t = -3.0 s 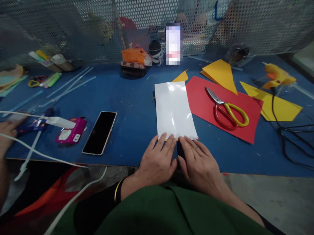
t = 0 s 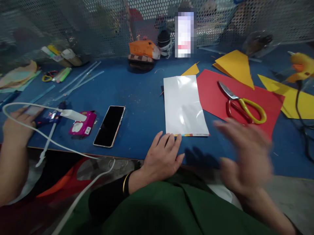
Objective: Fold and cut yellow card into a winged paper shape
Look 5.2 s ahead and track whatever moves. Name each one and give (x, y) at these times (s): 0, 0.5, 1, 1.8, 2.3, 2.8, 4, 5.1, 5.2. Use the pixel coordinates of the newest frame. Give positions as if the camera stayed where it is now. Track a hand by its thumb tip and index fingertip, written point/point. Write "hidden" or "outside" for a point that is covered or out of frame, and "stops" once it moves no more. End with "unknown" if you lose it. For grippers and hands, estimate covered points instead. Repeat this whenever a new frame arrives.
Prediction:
left hand: (183, 153)/(181, 135) (180, 150)/(183, 135) (180, 150)/(183, 136) (182, 153)/(181, 136) (185, 154)/(185, 136) (184, 152)/(185, 136) (187, 156)/(185, 137) (172, 152)/(171, 137) (172, 152)/(171, 137)

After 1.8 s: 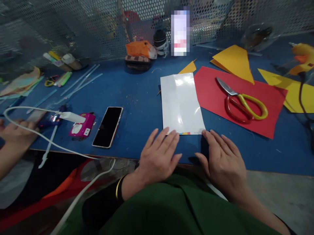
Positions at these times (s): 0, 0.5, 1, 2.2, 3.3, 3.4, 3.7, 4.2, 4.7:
left hand: (179, 153)/(178, 135) (182, 153)/(182, 135) (181, 151)/(182, 135) (184, 155)/(182, 136) (169, 152)/(168, 136) (169, 152)/(168, 136) (168, 152)/(168, 136) (167, 152)/(168, 136) (178, 155)/(179, 136)
right hand: (195, 151)/(204, 131) (178, 154)/(184, 133) (190, 153)/(201, 130) (195, 151)/(200, 132) (192, 152)/(199, 130) (185, 154)/(192, 130) (168, 154)/(172, 135) (203, 148)/(207, 131) (177, 152)/(179, 133)

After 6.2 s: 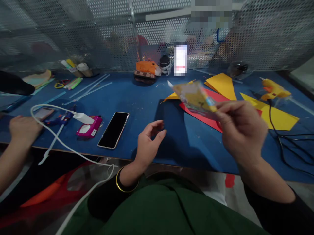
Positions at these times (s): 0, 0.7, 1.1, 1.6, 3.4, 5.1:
glossy printed card with white back: (195, 97) (162, 113) (163, 114) (164, 103) (170, 114) (168, 104)
scissors with red and yellow handles: (226, 114) (226, 114) (224, 114) (227, 117) (212, 99) hidden
left hand: (166, 130)/(164, 122) (181, 121)/(180, 119) (183, 120)/(184, 119) (183, 112)/(178, 110) (177, 97)/(172, 95) (179, 88)/(179, 87)
right hand: (215, 113)/(215, 116) (198, 121)/(199, 122) (228, 124)/(228, 119) (218, 128)/(218, 121) (202, 99)/(202, 100) unknown

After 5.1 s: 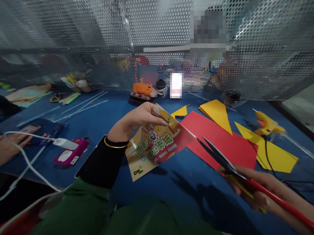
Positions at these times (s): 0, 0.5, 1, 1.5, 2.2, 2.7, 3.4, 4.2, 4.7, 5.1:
glossy printed card with white back: (157, 142) (158, 146) (159, 147) (160, 148) (159, 148) (159, 148) (159, 149) (159, 149) (158, 152) (159, 152)
scissors with red and yellow handles: hidden (233, 178) (229, 178) (226, 176) (225, 177) (225, 178) (224, 178) (223, 178) (220, 181) (218, 180)
left hand: (168, 127)/(170, 123) (172, 130)/(172, 125) (174, 132)/(173, 127) (174, 131)/(174, 128) (174, 132)/(173, 128) (174, 132)/(174, 127) (174, 132)/(174, 128) (174, 133)/(173, 129) (175, 135)/(173, 131) (176, 137)/(173, 134)

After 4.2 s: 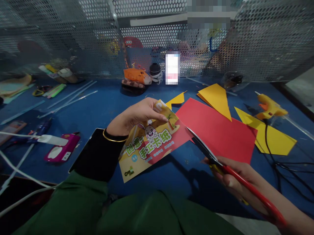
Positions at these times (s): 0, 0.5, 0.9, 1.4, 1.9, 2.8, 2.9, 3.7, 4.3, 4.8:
glossy printed card with white back: (153, 141) (152, 143) (152, 144) (152, 147) (153, 147) (153, 148) (154, 148) (154, 148) (154, 150) (153, 156)
scissors with red and yellow handles: (220, 166) (217, 169) (215, 168) (211, 168) (210, 168) (210, 168) (209, 168) (209, 167) (211, 167) (208, 168)
left hand: (168, 122)/(168, 118) (170, 124)/(168, 121) (170, 127)/(168, 123) (173, 130)/(170, 126) (172, 130)/(172, 127) (175, 133)/(173, 130) (175, 133)/(172, 130) (175, 133)/(173, 130) (178, 130)/(176, 130) (178, 136)/(178, 135)
right hand: (220, 176)/(203, 165) (225, 183)/(202, 165) (219, 177)/(198, 166) (216, 184)/(209, 184) (213, 178)/(194, 167) (211, 177)/(193, 167) (210, 177)/(193, 168) (213, 177)/(197, 174) (214, 175)/(196, 168) (207, 178)/(203, 182)

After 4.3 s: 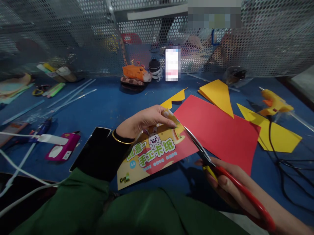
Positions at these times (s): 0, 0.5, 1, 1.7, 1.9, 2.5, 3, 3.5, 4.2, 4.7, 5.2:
glossy printed card with white back: (154, 149) (153, 154) (153, 155) (156, 155) (157, 155) (159, 154) (157, 157) (160, 154) (156, 152) (156, 152) (147, 148)
left hand: (178, 128)/(176, 128) (178, 134)/(178, 133) (178, 134)/(178, 133) (179, 133)/(178, 131) (178, 132)/(179, 131) (179, 129)/(179, 129) (180, 132)/(180, 131) (180, 127)/(180, 126) (180, 123)/(177, 125) (180, 126)/(178, 127) (170, 123)/(167, 125)
right hand: (215, 174)/(197, 166) (208, 177)/(203, 181) (200, 174)/(197, 172) (206, 179)/(203, 174) (205, 176)/(206, 176) (209, 178)/(208, 179) (204, 175)/(208, 180) (204, 175)/(209, 180) (211, 173)/(203, 171) unknown

